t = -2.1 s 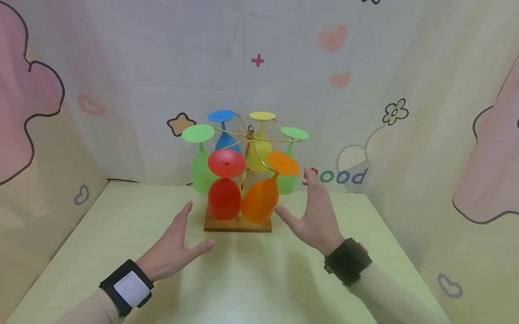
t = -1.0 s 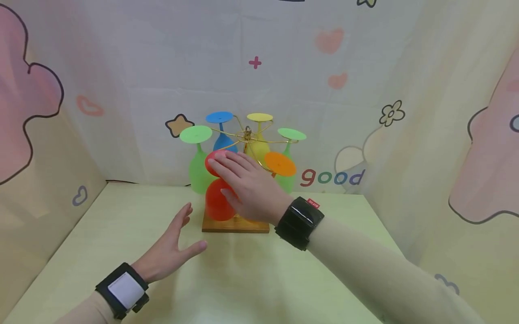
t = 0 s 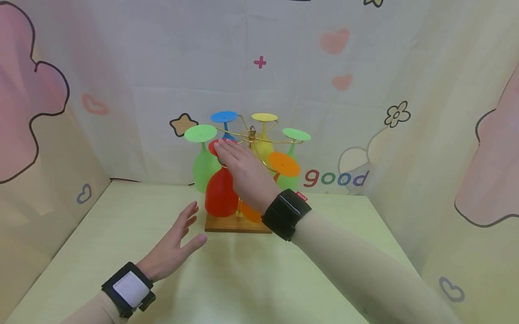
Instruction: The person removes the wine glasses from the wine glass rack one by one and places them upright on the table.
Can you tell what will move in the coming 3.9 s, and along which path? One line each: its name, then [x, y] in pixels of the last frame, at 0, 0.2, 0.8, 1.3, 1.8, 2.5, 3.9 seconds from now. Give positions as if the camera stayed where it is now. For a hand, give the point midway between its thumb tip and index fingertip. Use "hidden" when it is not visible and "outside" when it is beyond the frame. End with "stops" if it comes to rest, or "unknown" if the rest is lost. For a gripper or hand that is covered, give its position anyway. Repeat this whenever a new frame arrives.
red plastic wine glass: [222, 186] [225, 184] [234, 196] [217, 229] [213, 272] [235, 240] [212, 234]
right hand: [229, 158] [235, 154] [243, 165] [230, 195] [247, 229] [251, 245] [277, 229]

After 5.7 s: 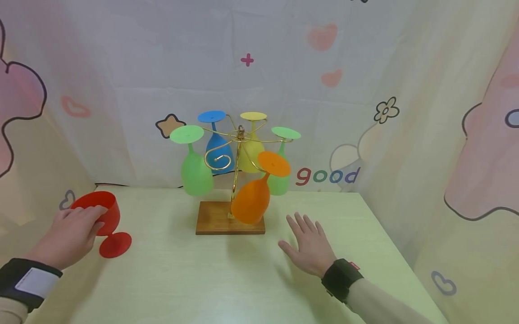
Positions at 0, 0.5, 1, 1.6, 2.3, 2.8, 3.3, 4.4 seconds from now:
orange plastic wine glass: [255, 193] [255, 193] [255, 193] [255, 193] [255, 193] [255, 194] [251, 198] [274, 200]
left hand: [120, 219] [121, 218] [124, 216] [209, 182] [229, 168] stops

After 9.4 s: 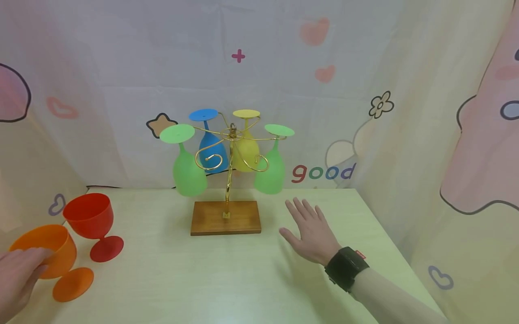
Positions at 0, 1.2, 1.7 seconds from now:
orange plastic wine glass: [56, 260] [38, 256] [38, 256]
left hand: [67, 260] [175, 190] [229, 176]

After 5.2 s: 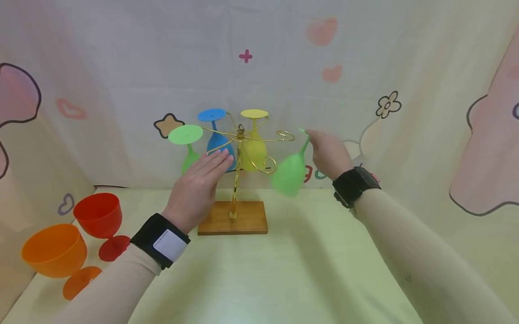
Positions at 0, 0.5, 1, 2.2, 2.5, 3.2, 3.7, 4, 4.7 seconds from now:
green plastic wine glass: [291, 169] [275, 224] [256, 233] [246, 237] [233, 239] [170, 218] [158, 202] stops
left hand: [231, 167] [234, 174] [240, 226] [238, 247] [228, 244] [178, 220] [167, 201] stops
right hand: [307, 139] [303, 201] [279, 225] [265, 235] [269, 224] [279, 219] unknown

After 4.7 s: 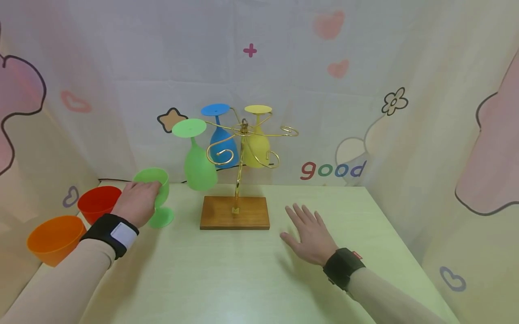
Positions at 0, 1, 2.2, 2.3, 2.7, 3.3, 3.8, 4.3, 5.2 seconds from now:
green plastic wine glass: [158, 195] [170, 199] stops
green plastic wine glass: [199, 162] [199, 162] [198, 163] [197, 163] [199, 156] [211, 166] [200, 180] [202, 214] [243, 232]
left hand: [168, 193] [170, 170] [200, 134] [199, 135] [204, 122] [213, 131] [198, 146] [198, 176] [231, 241]

